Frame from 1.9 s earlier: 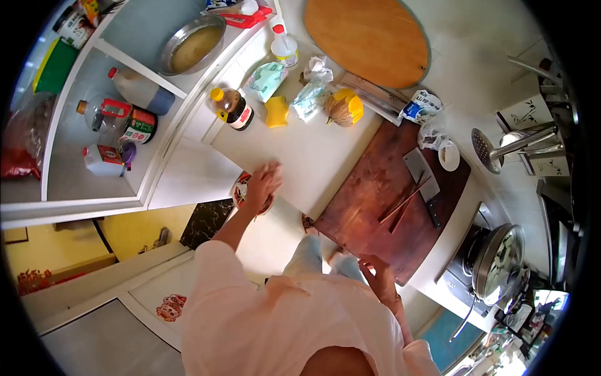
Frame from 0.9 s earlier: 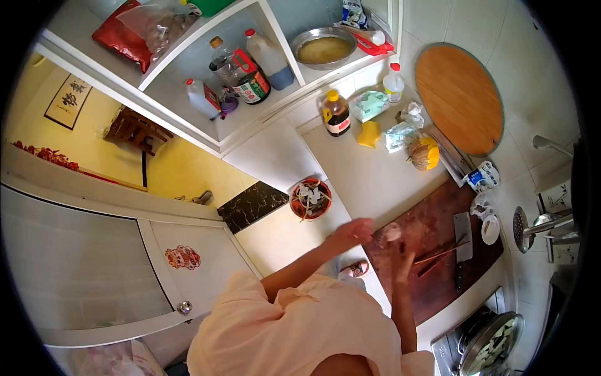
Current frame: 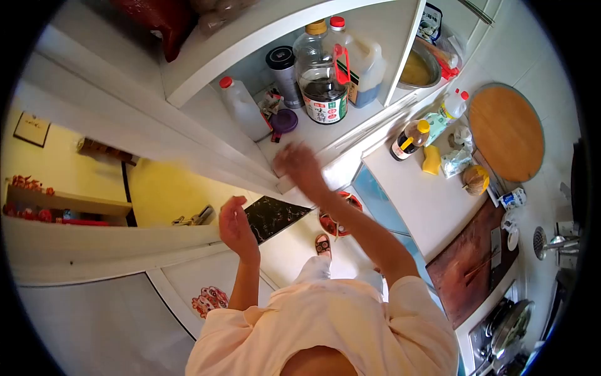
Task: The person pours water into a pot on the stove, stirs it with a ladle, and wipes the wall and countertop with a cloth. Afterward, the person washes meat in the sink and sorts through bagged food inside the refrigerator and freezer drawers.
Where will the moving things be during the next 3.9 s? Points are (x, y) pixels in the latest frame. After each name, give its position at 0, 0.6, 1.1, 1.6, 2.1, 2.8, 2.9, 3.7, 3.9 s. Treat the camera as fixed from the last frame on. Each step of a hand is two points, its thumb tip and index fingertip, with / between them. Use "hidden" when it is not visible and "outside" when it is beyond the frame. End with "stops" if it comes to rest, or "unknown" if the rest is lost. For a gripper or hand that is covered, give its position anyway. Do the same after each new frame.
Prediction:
pink cloth: (285, 162) (360, 115) (356, 124) (451, 150) (454, 106) (440, 99) (445, 94) (445, 100) (443, 100)
left hand: (242, 209)/(239, 200) (304, 209)/(308, 202) (345, 176)/(349, 171) (393, 130)/(403, 115) (386, 126)/(388, 122) (343, 152)/(343, 149) (344, 150)/(345, 146) (418, 105)/(416, 95) (420, 104)/(419, 102)
right hand: (294, 164)/(286, 156) (365, 120)/(362, 115) (356, 131)/(355, 122) (457, 158)/(456, 151) (461, 110)/(462, 103) (442, 94)/(439, 89) (452, 89)/(451, 83) (447, 101)/(448, 92) (445, 99)/(446, 89)

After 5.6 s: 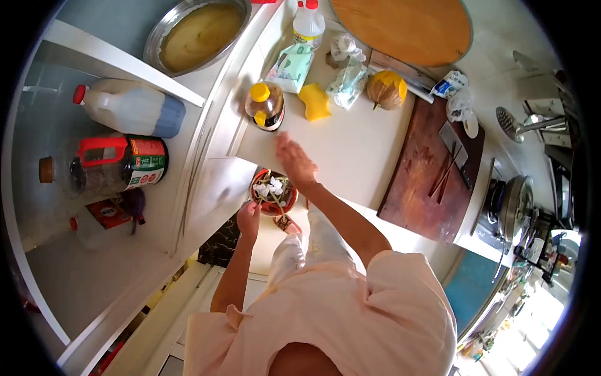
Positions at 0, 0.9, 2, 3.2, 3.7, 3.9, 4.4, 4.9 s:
pink cloth: (285, 147) (271, 215) (490, 148) hidden hidden hidden hidden hidden
left hand: (260, 207)/(256, 207) (266, 215)/(276, 212) (394, 199)/(399, 168) (402, 84)/(404, 74) (381, 74)/(386, 67) (375, 79)/(379, 70) (343, 80)/(345, 70) (346, 86)/(349, 75)
right hand: (291, 157)/(283, 142) (277, 218)/(278, 208) (519, 141)/(488, 129) unknown

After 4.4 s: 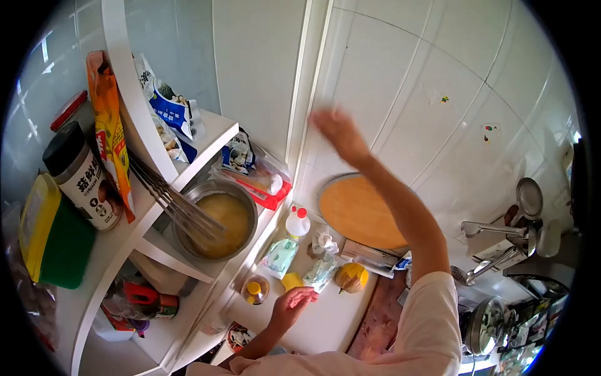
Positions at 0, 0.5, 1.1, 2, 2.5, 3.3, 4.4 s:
pink cloth: (324, 118) (330, 96) (355, 136) (473, 170) (474, 191) (453, 219) (444, 257)
left hand: (309, 299)/(312, 291) (311, 301)/(315, 292) (193, 216)/(211, 212) (236, 244)/(253, 219) (307, 270)/(318, 257) (347, 293)/(353, 287) (370, 313)/(372, 313)
right hand: (332, 132)/(321, 118) (335, 111)/(326, 95) (357, 152)/(352, 135) (464, 178)/(475, 166) (467, 196)/(479, 185) (450, 227)/(456, 221) (437, 252)/(448, 255)

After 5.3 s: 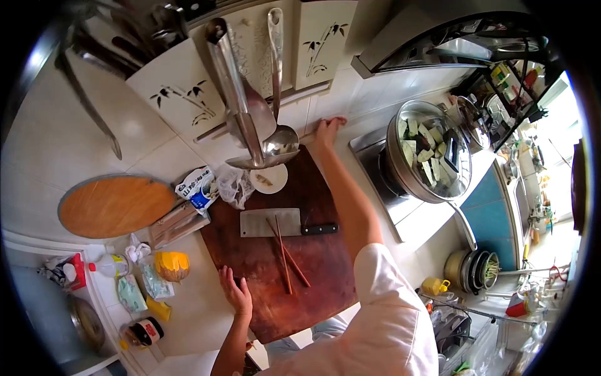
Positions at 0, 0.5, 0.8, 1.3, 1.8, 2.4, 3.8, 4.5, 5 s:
pink cloth: (333, 121) (371, 88) (359, 84) (309, 132) (304, 117) (317, 147) (349, 208) (295, 279) (236, 321)
cleaver with black handle: (277, 223) (277, 223) (277, 223) (277, 223) (277, 223) (277, 223) (274, 222) (254, 211) (254, 211)
left hand: (243, 279)/(230, 269) (244, 277)/(232, 268) (245, 278)/(233, 268) (245, 277)/(232, 269) (240, 266)/(226, 257) (227, 206)/(219, 196) (303, 240)/(304, 228) (285, 279)/(288, 267) (238, 327)/(232, 316)
right hand: (320, 118)/(330, 111) (354, 93)/(362, 87) (348, 88)/(361, 77) (305, 125)/(308, 123) (303, 119)/(304, 113) (322, 140)/(319, 131) (360, 202)/(352, 196) (303, 279)/(291, 266) (251, 319)/(238, 311)

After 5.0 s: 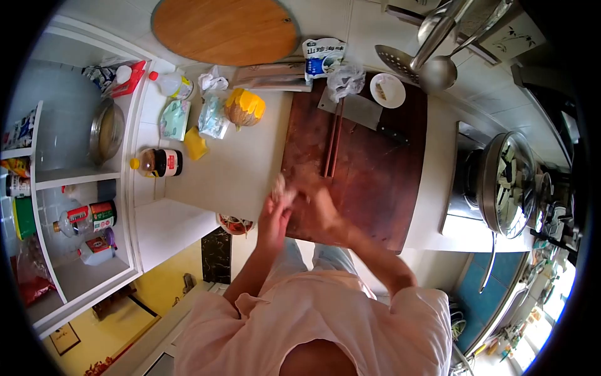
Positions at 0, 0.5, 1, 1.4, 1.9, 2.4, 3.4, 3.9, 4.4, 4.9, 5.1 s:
pink cloth: (282, 191) (283, 158) (281, 164) (204, 193) (252, 189) (249, 171) (195, 238) (341, 325) (427, 355) (468, 347) (490, 344)
left hand: (279, 198)/(278, 185) (234, 218)/(235, 208) (225, 227)/(227, 219) (196, 227)/(197, 220) (212, 234)/(214, 228) (235, 207)/(234, 200) (197, 233)/(198, 225) (325, 322)/(332, 316) (429, 354)/(429, 352) (470, 347)/(470, 343) (488, 345)/(492, 339)
right hand: (300, 197)/(295, 181) (284, 169)/(283, 157) (294, 168)/(279, 158) (222, 202)/(217, 196) (254, 196)/(251, 188) (256, 183)/(254, 169) (198, 251)/(195, 246) (368, 336)/(370, 326) (420, 361)/(429, 359) (465, 355)/(467, 353) (486, 352)/(486, 351)

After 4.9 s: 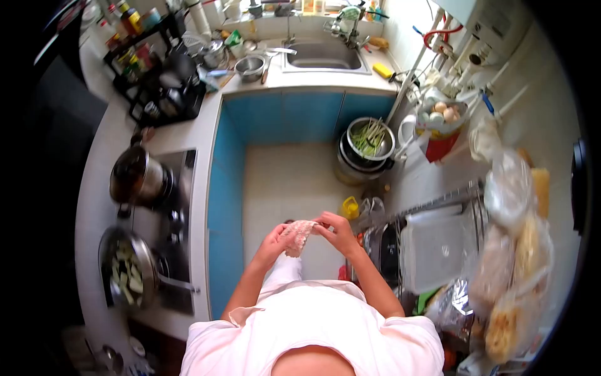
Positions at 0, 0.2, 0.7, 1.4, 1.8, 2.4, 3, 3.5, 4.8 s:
pink cloth: (298, 235) (302, 150) (325, 52) (329, 38) (330, 46) (331, 49) (331, 55) (333, 53) (328, 57)
left hand: (293, 234)/(296, 225) (301, 159)/(300, 144) (318, 48)/(321, 53) (331, 36)/(335, 36) (334, 43)/(335, 47) (318, 55)/(322, 60) (327, 53)/(328, 55) stops
right hand: (317, 227)/(315, 223) (322, 145)/(321, 145) (337, 44)/(336, 47) (343, 36)/(343, 35) (362, 38)/(361, 34) (330, 50)/(330, 51) (328, 53)/(329, 56) (329, 48)/(330, 50) (329, 55)/(331, 58)

